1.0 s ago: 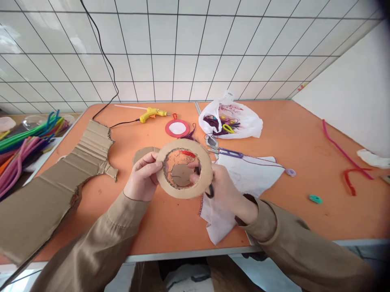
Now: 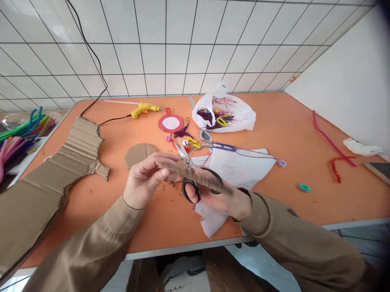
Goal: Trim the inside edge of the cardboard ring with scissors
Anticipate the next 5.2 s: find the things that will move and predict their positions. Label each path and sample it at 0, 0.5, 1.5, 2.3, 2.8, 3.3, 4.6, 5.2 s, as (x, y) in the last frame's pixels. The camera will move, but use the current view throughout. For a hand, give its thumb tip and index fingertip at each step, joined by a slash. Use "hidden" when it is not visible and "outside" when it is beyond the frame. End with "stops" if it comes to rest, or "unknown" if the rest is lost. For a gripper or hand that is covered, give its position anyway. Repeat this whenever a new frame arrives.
brown cardboard ring: (190, 173) (158, 135) (202, 188) (186, 155) (185, 157) (191, 163) (194, 168) (193, 165)
black-handled scissors: (199, 166) (199, 175) (219, 156) (191, 176) (190, 169) (190, 174) (188, 181) (187, 178)
left hand: (173, 168)/(175, 166) (154, 151)/(146, 152) (186, 181)/(181, 174) (167, 164)/(156, 161) (164, 161)/(157, 161) (171, 165)/(161, 164) (181, 180)/(169, 169) (178, 173)/(165, 167)

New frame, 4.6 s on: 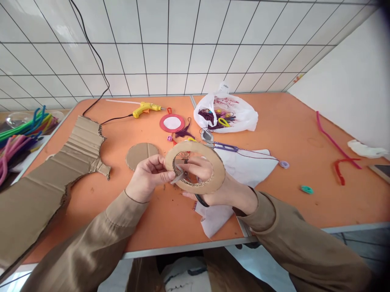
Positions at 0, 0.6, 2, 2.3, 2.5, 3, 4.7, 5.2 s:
brown cardboard ring: (195, 167) (194, 164) (188, 157) (186, 156) (181, 152) (182, 151) (187, 160) (194, 168)
black-handled scissors: (189, 180) (188, 177) (186, 171) (186, 170) (187, 169) (188, 168) hidden (202, 157)
left hand: (182, 179)/(170, 168) (178, 172)/(166, 166) (176, 173)/(159, 164) (171, 166)/(158, 161) (168, 165)/(156, 159) (169, 166)/(154, 160) (167, 170)/(158, 163) (170, 171)/(163, 165)
right hand: (182, 188)/(171, 170) (183, 183)/(173, 166) (185, 175)/(175, 166) (188, 173)/(189, 174) (189, 171)/(192, 173) (200, 163)/(196, 171) unknown

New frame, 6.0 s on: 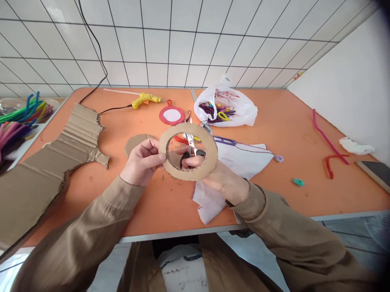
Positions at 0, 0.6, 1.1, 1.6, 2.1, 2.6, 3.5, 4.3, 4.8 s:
brown cardboard ring: (188, 152) (175, 134) (179, 141) (183, 140) (184, 140) (184, 140) (186, 142) (184, 156) (188, 154)
black-handled scissors: (192, 147) (196, 148) (209, 144) (216, 141) (219, 141) (219, 143) (218, 147) (220, 153) (228, 138)
left hand: (170, 156)/(162, 153) (162, 153)/(157, 144) (166, 155)/(154, 152) (172, 157)/(159, 154) (172, 155)/(169, 147) (176, 155)/(172, 159) (176, 156)/(174, 158) (169, 153)/(181, 167) (170, 156)/(171, 159)
right hand: (182, 162)/(179, 156) (184, 162)/(177, 157) (197, 160)/(187, 155) (199, 152)/(200, 155) (199, 152)/(207, 159) unknown

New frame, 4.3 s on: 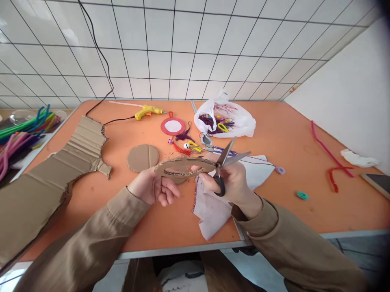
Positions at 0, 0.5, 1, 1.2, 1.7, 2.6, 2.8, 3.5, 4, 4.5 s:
brown cardboard ring: (185, 169) (188, 168) (181, 153) (184, 154) (183, 152) (174, 177) (168, 178) (175, 202) (176, 202) (175, 205)
black-handled scissors: (219, 167) (227, 153) (191, 174) (188, 173) (188, 170) (188, 172) (191, 170) (188, 175) (186, 176) (186, 178)
left hand: (170, 165)/(182, 179) (171, 169)/(172, 171) (169, 162)/(161, 163) (174, 165)/(163, 165) (175, 166)/(166, 165) (156, 160)/(167, 155) (154, 158)/(164, 156) (165, 168)/(176, 171) (166, 170)/(177, 172) (167, 172)/(178, 174)
right hand: (198, 172)/(196, 171) (203, 160)/(205, 147) (185, 176)/(183, 177) (187, 172)/(180, 169) (194, 167)/(179, 158) (196, 165)/(188, 170) (204, 160)/(188, 160) (201, 167)/(187, 166) (196, 167)/(181, 165) (195, 166)/(181, 166)

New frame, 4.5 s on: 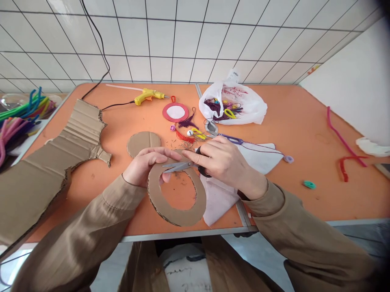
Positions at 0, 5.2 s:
brown cardboard ring: (177, 192) (194, 154)
left hand: (169, 158)/(181, 160) (182, 158)/(168, 156)

